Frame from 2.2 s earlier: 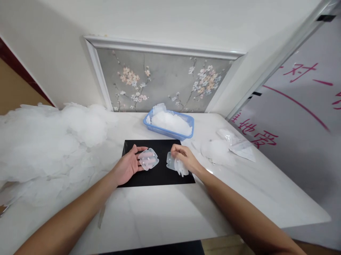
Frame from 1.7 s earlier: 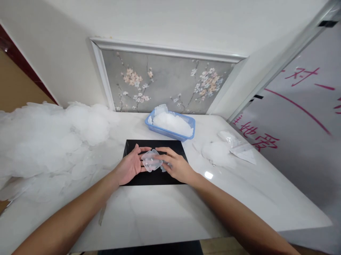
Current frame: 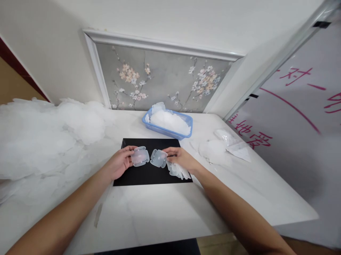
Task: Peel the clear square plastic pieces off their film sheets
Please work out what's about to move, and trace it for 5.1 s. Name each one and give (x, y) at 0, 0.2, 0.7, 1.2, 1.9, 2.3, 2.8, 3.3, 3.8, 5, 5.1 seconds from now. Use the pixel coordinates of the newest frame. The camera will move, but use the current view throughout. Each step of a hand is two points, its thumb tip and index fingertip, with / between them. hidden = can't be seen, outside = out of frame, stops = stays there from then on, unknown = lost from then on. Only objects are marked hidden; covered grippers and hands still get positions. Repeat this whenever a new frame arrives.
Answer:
stack of clear plastic pieces: (178, 170) (177, 167) (166, 167) (170, 174) (181, 169) (179, 170) (162, 171) (180, 172) (181, 172) (160, 170) (159, 171)
clear square plastic piece: (140, 157) (141, 156) (144, 159) (150, 161) (161, 159) (161, 160) hidden hidden hidden hidden hidden
clear square plastic piece: hidden hidden hidden hidden hidden (140, 153) (144, 157) (157, 162) (159, 162) hidden hidden
clear square plastic piece: hidden hidden hidden hidden hidden hidden hidden hidden (98, 160) (143, 161) (144, 162)
left hand: (135, 151)/(137, 149) (135, 146)/(140, 147) (137, 148)/(144, 149) (134, 153)/(136, 151) (84, 155)/(82, 156) (140, 150)/(132, 150) (138, 145)/(146, 148) (82, 170)/(91, 161) (109, 159)/(103, 160) (135, 144)/(145, 151) (137, 144)/(146, 151)
right hand: (167, 161)/(161, 154) (169, 153)/(166, 154) (161, 162)/(156, 156) (157, 159)/(157, 163) (166, 154)/(165, 158) (164, 157)/(171, 158) (157, 163)/(154, 152) (163, 159)/(164, 163) (170, 164)/(164, 164) (157, 164)/(150, 149) (156, 165)/(148, 152)

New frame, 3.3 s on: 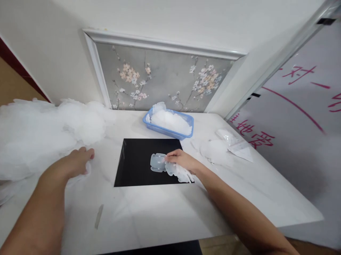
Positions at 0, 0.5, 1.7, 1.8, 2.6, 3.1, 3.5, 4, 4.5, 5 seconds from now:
stack of clear plastic pieces: (182, 173) (183, 173) (162, 171) (161, 171) (185, 171) (185, 171) (179, 166) (166, 172) (163, 175) (178, 176)
clear square plastic piece: hidden (98, 161) (144, 161) (145, 162) (162, 159) (162, 159) hidden hidden hidden hidden
clear square plastic piece: hidden hidden hidden hidden hidden (142, 161) (144, 161) (145, 162) (148, 161) (155, 164)
left hand: (83, 170)/(92, 162) (109, 159)/(104, 160) (136, 144)/(146, 151) (138, 144)/(147, 151) (78, 174)/(80, 169) (145, 152)/(138, 154) (138, 144)/(147, 150) (135, 142)/(149, 150) (140, 145)/(151, 153) (144, 149)/(153, 154)
right hand: (164, 160)/(165, 164) (171, 164)/(165, 164) (158, 165)/(151, 149) (157, 166)/(149, 152) (169, 159)/(167, 161) (167, 159)/(167, 160) (168, 149)/(176, 157) (157, 170)/(152, 156) (156, 164)/(155, 164) (162, 158)/(166, 164)

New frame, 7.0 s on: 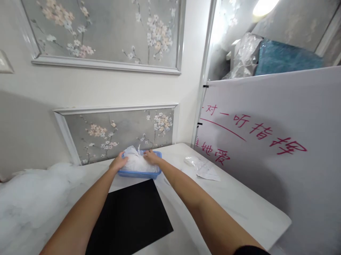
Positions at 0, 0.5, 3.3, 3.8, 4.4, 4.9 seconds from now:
left hand: (127, 154)/(125, 153) (121, 159)/(120, 160) unknown
right hand: (142, 155)/(143, 153) (156, 155)/(157, 156) unknown

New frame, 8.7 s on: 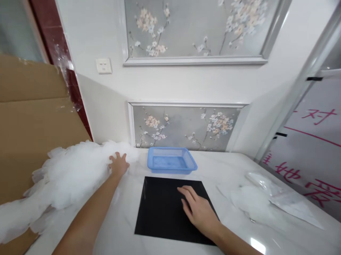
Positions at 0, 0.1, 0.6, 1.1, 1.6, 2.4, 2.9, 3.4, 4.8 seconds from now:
heap of clear plastic pieces: (123, 154) (125, 153) (173, 196) (169, 194) (166, 188) stops
clear square plastic piece: hidden hidden hidden hidden (202, 207) (204, 207) (203, 214) (202, 215) (205, 205)
clear square plastic piece: hidden hidden hidden hidden (177, 207) (179, 203) (179, 206) (183, 210) (181, 206)
left hand: (128, 162)/(127, 155) (126, 161)/(128, 156) (161, 210)/(182, 203) (176, 207)/(179, 190) (182, 197)/(179, 197) (174, 218)/(183, 196) (172, 219)/(178, 185) (183, 217)/(186, 204) (173, 187)/(181, 192)
right hand: (185, 194)/(177, 186) (183, 198)/(174, 194) (192, 189)/(184, 187) (186, 201)/(192, 201) (206, 204)/(200, 193) (209, 209)/(198, 195) (216, 214)/(203, 203) (211, 220)/(211, 218) (210, 185)/(200, 194)

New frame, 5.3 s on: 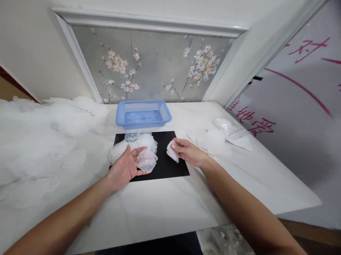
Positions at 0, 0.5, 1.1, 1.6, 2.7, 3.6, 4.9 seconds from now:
clear square plastic piece: (173, 151) (174, 162) (174, 155) (174, 157) (185, 157) (186, 158) hidden
clear square plastic piece: hidden hidden hidden (157, 152) (166, 154) (166, 156) hidden
left hand: (130, 143)/(147, 148) (131, 145)/(150, 150) (140, 155)/(143, 146) (132, 156)/(138, 149) (144, 155)/(142, 158) (136, 147)/(146, 150) (136, 147)/(151, 152)
right hand: (171, 144)/(171, 147) (163, 149)/(160, 154) (162, 146)/(162, 144) (165, 149)/(156, 150) (172, 149)/(167, 147) (171, 150)/(167, 149) (160, 171)/(153, 151)

